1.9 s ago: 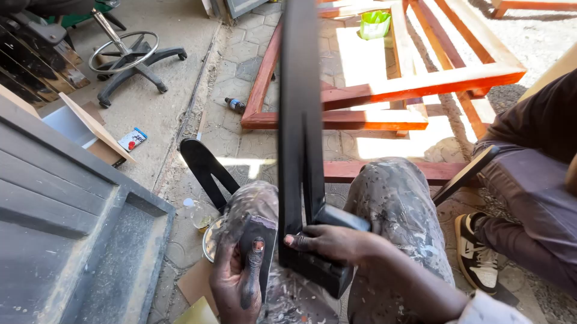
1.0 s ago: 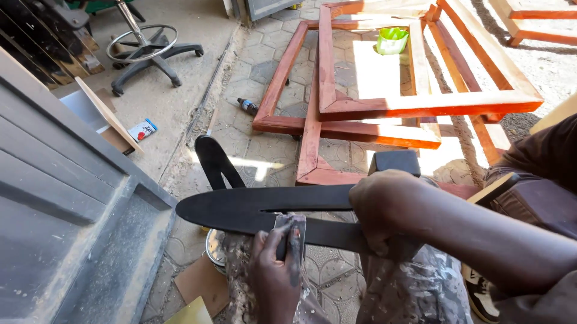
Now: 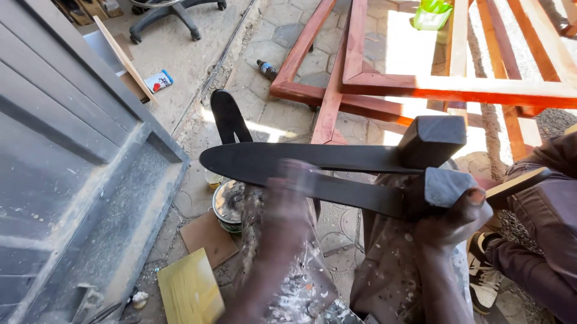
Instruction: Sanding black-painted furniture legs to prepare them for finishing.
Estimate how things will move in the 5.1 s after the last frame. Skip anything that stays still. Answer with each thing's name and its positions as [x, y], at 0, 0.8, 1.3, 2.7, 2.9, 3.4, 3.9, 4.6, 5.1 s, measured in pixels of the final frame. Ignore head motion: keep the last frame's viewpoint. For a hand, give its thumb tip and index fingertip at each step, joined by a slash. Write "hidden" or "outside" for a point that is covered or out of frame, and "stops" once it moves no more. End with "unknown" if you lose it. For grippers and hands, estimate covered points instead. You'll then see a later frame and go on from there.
black forked wooden furniture leg: [334, 171] [328, 164] [325, 167] [313, 175] [323, 171] [319, 171] [313, 171] [318, 177] [325, 179]
folded sandpaper: [296, 182] [339, 185] [428, 185] [413, 190] [360, 227] [419, 177] [431, 185] [404, 195] [428, 193]
left hand: [282, 209]/[308, 166] [332, 213]/[340, 188] [432, 190]/[431, 180] [441, 175]/[397, 146] [388, 215]/[374, 205] [444, 178]/[447, 167] [413, 194]/[442, 188] [437, 195]/[427, 174] [438, 162]/[428, 169]
right hand: [483, 194]/[442, 194] [463, 195]/[439, 171] [508, 196]/[436, 172] [492, 193]/[423, 175] [505, 191]/[427, 164] [512, 199]/[437, 156] [509, 194]/[441, 153] [518, 206]/[445, 161] [511, 200]/[447, 163]

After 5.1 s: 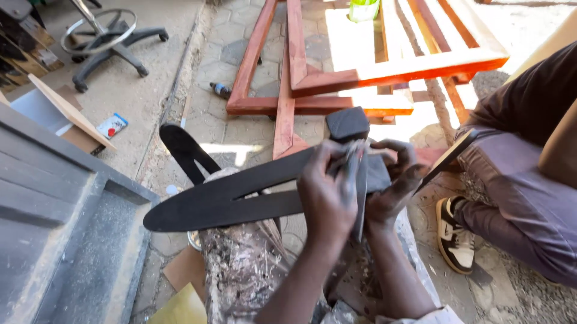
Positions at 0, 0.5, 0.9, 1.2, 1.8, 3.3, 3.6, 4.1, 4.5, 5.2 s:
black forked wooden furniture leg: [272, 187] [264, 191] [275, 188] [261, 195] [264, 190] [308, 131] [311, 124] [310, 127] [303, 126] [304, 128]
folded sandpaper: [357, 180] [325, 178] [361, 202] [319, 220] [308, 273] [267, 238] [284, 228] [287, 205] [280, 214] [259, 242]
left hand: [358, 151]/[352, 158] [331, 152]/[324, 159] [387, 191]/[375, 204] [358, 234]/[323, 175] [357, 278]/[322, 224] [272, 219]/[269, 216] [292, 216]/[289, 224] [296, 189]/[292, 192] [283, 212]/[274, 201] [259, 235]/[261, 228]
right hand: [430, 170]/[378, 147] [428, 177]/[379, 153] [428, 176]/[384, 152] [430, 176]/[382, 162] [392, 148]/[334, 178] [310, 174]/[286, 198] [308, 173]/[286, 196] [309, 169]/[298, 188] [312, 169]/[292, 186] [321, 177]/[288, 195]

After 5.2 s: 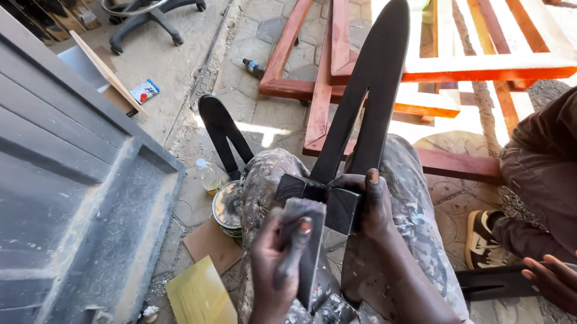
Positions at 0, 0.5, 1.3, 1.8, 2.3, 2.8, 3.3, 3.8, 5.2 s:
black forked wooden furniture leg: [361, 119] [362, 115] [362, 121] [365, 119] [376, 109] [322, 160] [313, 162] [318, 164] [318, 163]
folded sandpaper: [305, 236] [322, 243] [301, 259] [324, 207] [296, 247] [275, 257] [341, 216] [329, 233] [351, 186]
left hand: [307, 229]/[307, 221] [328, 230]/[335, 227] [315, 250]/[313, 244] [357, 208]/[323, 186] [294, 200]/[289, 188] [275, 245]/[277, 232] [374, 261]/[345, 207] [354, 271]/[333, 223] [349, 232]/[350, 192]
right hand: [375, 174]/[330, 188] [370, 166]/[331, 189] [369, 173]/[323, 187] [370, 197]/[379, 178] [565, 213]/[530, 202] [388, 178]/[337, 184] [376, 187]/[351, 182] [370, 199]/[370, 177] [385, 179]/[336, 174]

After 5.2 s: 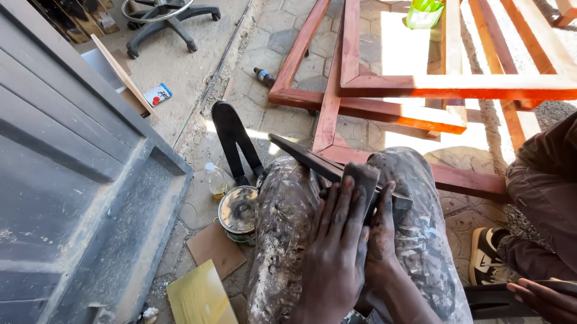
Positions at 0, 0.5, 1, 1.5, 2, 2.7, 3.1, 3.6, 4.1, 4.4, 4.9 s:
black forked wooden furniture leg: [326, 168] [346, 176] [341, 178] [349, 160] [331, 194] [337, 196] [358, 193] [358, 189] [369, 202] [371, 198] [379, 199]
folded sandpaper: [359, 191] [331, 225] [329, 239] [253, 207] [296, 197] [462, 224] [252, 189] [246, 177] [250, 187] [244, 189] [247, 196]
left hand: [355, 236]/[358, 196] [314, 259]/[316, 220] [324, 279]/[330, 253] [255, 238]/[253, 211] [320, 230]/[310, 191] [459, 273]/[452, 219] [280, 212]/[260, 176] [286, 209]/[257, 169] [257, 215]/[252, 177] [255, 198]/[246, 182] [251, 191]/[240, 171]
right hand: [392, 187]/[343, 180] [412, 186]/[361, 178] [372, 202]/[350, 199] [436, 210]/[415, 191] [424, 211]/[413, 202] [530, 210]/[454, 203] [533, 197]/[495, 196] [361, 209]/[380, 160] [315, 211]/[338, 159] [279, 220]/[289, 169] [300, 230]/[296, 183]

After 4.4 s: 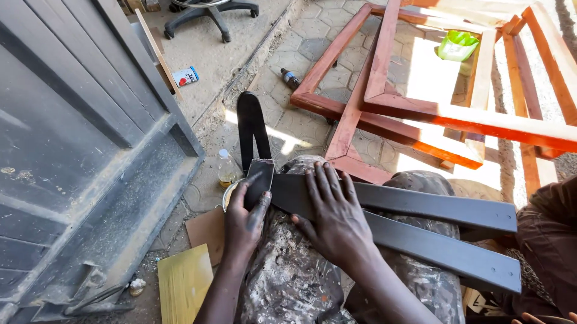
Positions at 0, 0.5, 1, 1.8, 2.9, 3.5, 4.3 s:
black forked wooden furniture leg: [383, 214] [392, 216] [394, 222] [375, 214] [352, 185] [348, 195] [361, 195]
folded sandpaper: [259, 183] [260, 190] [336, 199] [344, 191] [239, 141] [303, 174] [371, 195]
left hand: [268, 194]/[261, 177] [266, 186]/[258, 165] [319, 208]/[332, 189] [334, 200]/[352, 176] [242, 131]/[242, 136] [320, 169]/[322, 172] [387, 191]/[390, 190]
right hand: [288, 219]/[308, 172] [309, 232]/[312, 186] [363, 205]/[368, 174] [456, 192]/[478, 191] [465, 193]/[465, 205] [466, 203]/[495, 181] [530, 236]/[489, 195]

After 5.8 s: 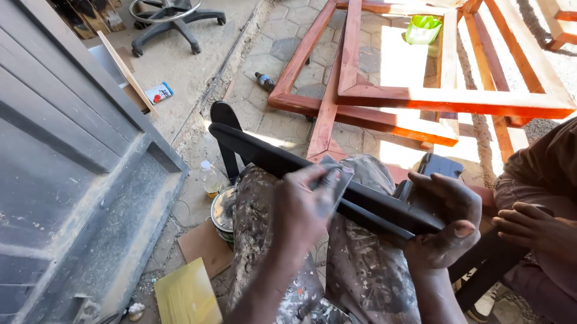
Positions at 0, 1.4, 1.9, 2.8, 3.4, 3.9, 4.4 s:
black forked wooden furniture leg: [334, 187] [346, 195] [347, 192] [341, 194] stops
folded sandpaper: [332, 184] [330, 195] [347, 196] [324, 187] [355, 211] [334, 194] [363, 209]
left hand: [351, 183]/[350, 176] [339, 176]/[337, 167] [375, 181]/[365, 194] [350, 171]/[337, 178] [375, 189]/[359, 198] [348, 178]/[340, 187] [369, 188]/[359, 194]
right hand: [472, 232]/[440, 183] [431, 205]/[488, 194] [422, 212]/[416, 198] [419, 209]/[415, 196] [420, 211]/[416, 197] [415, 209]/[412, 196] [418, 211]/[417, 198]

